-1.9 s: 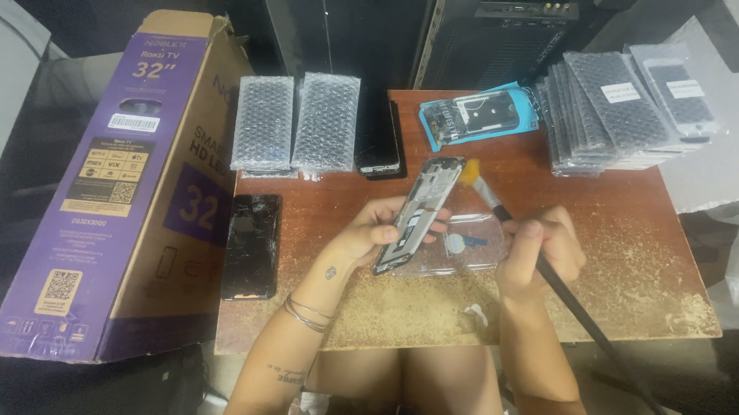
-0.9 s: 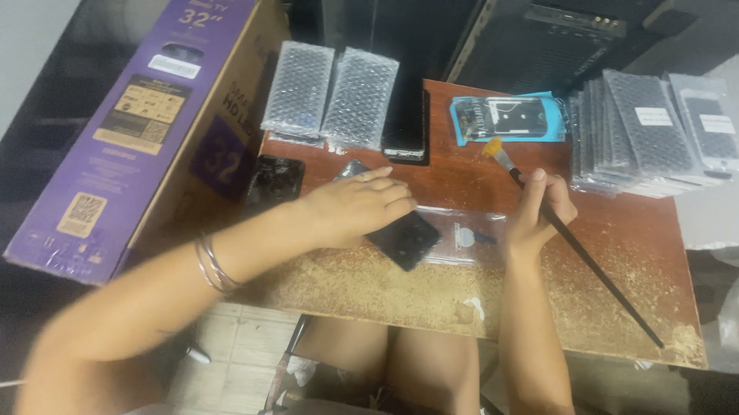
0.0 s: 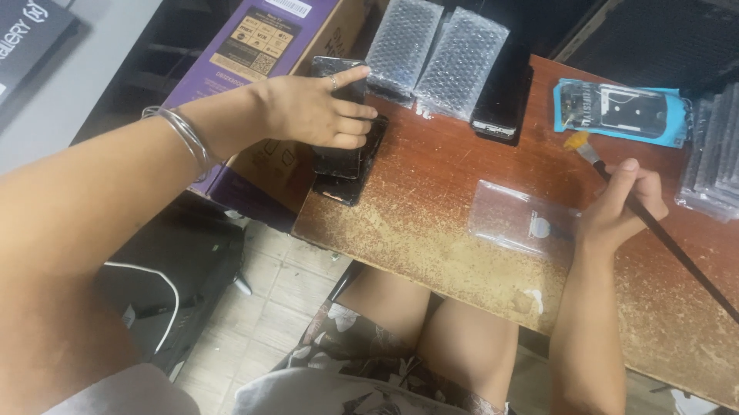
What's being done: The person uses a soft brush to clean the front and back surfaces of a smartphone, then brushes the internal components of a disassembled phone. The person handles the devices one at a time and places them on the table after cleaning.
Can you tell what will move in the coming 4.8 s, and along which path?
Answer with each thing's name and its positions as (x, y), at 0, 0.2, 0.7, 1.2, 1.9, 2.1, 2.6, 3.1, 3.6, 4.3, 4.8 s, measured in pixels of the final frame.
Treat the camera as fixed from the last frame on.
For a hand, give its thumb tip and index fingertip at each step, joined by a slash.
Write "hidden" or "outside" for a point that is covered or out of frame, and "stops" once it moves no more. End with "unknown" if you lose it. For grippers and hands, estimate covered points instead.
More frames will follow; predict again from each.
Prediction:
black phone screen assembly: (339, 119) (335, 120) (316, 122) (342, 128) (354, 153) stops
black brush with yellow bristles: (656, 228) (655, 227) (658, 236) (647, 232) (649, 239) (650, 239) (652, 239) (653, 238) (655, 239) (658, 237) (691, 245)
left hand: (298, 112)/(363, 143) (292, 113)/(359, 146) (294, 121)/(347, 141) (356, 153)/(324, 122) (378, 167)/(339, 121) (380, 169)/(340, 113) (378, 168)/(343, 120) (384, 165)/(337, 129) (388, 168)/(338, 126) (390, 168)/(342, 120) (507, 256)/(531, 181)
right hand: (636, 163)/(611, 174) (634, 163)/(610, 174) (632, 164)/(609, 175) (613, 160)/(591, 170) (619, 161)/(599, 171) (622, 162)/(601, 174) (624, 163)/(605, 174) (624, 161)/(603, 172) (627, 161)/(606, 172) (633, 161)/(608, 172) (678, 165)/(646, 174)

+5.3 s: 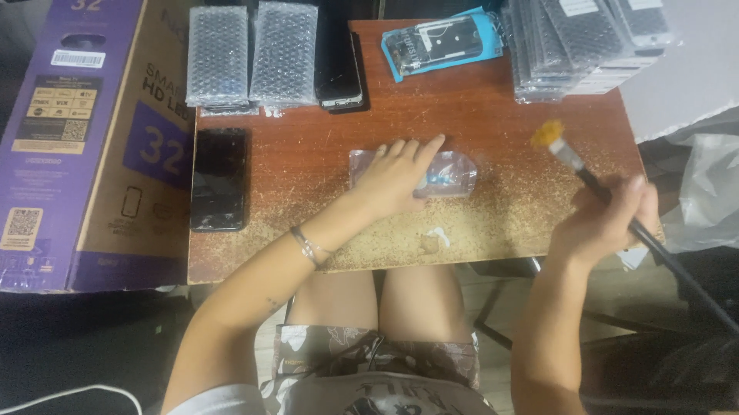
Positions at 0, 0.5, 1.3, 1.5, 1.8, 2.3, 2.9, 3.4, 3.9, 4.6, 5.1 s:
black brush with yellow bristles: (641, 232) (563, 290) (434, 280) (430, 260) (466, 247) (398, 307) (367, 309) (396, 346) (444, 337) (452, 338) (445, 240)
clear plastic bag: (413, 174) (409, 227) (364, 278) (359, 255) (379, 221) (341, 239) (325, 262) (271, 253) (243, 246) (260, 264) (164, 281)
left hand: (424, 207)/(441, 136) (415, 255)/(430, 208) (432, 301)/(445, 285) (438, 296)/(439, 270) (403, 296)/(397, 255) (318, 232)/(311, 175) (327, 286)/(305, 204) (266, 271)/(253, 191) (251, 267)/(198, 198) (305, 294)/(226, 224) (132, 305)/(115, 248)
right hand: (639, 182)/(608, 196) (535, 274)/(488, 249) (457, 287)/(466, 288) (479, 289)/(472, 285) (512, 287)/(500, 279) (435, 350)/(436, 343) (425, 364)/(420, 349) (448, 379)/(437, 369) (488, 369)/(481, 358) (490, 384)/(486, 373) (452, 278)/(452, 262)

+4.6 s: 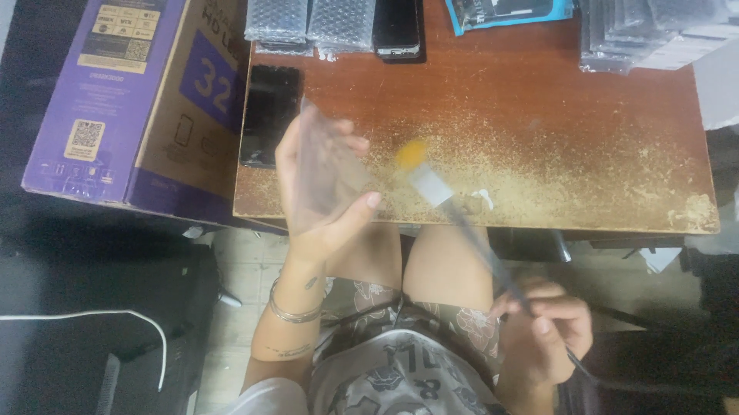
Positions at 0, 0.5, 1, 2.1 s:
black brush with yellow bristles: (502, 274) (500, 186) (593, 244) (533, 244)
clear plastic bag: (327, 171) (219, 188) (217, 197) (215, 206)
left hand: (377, 196)/(312, 112) (202, 193)/(180, 147) (207, 197)/(190, 159) (195, 206)/(188, 171)
right hand: (538, 319)/(534, 309) (501, 224)/(503, 208) (686, 278)/(642, 296) (622, 217)/(578, 248)

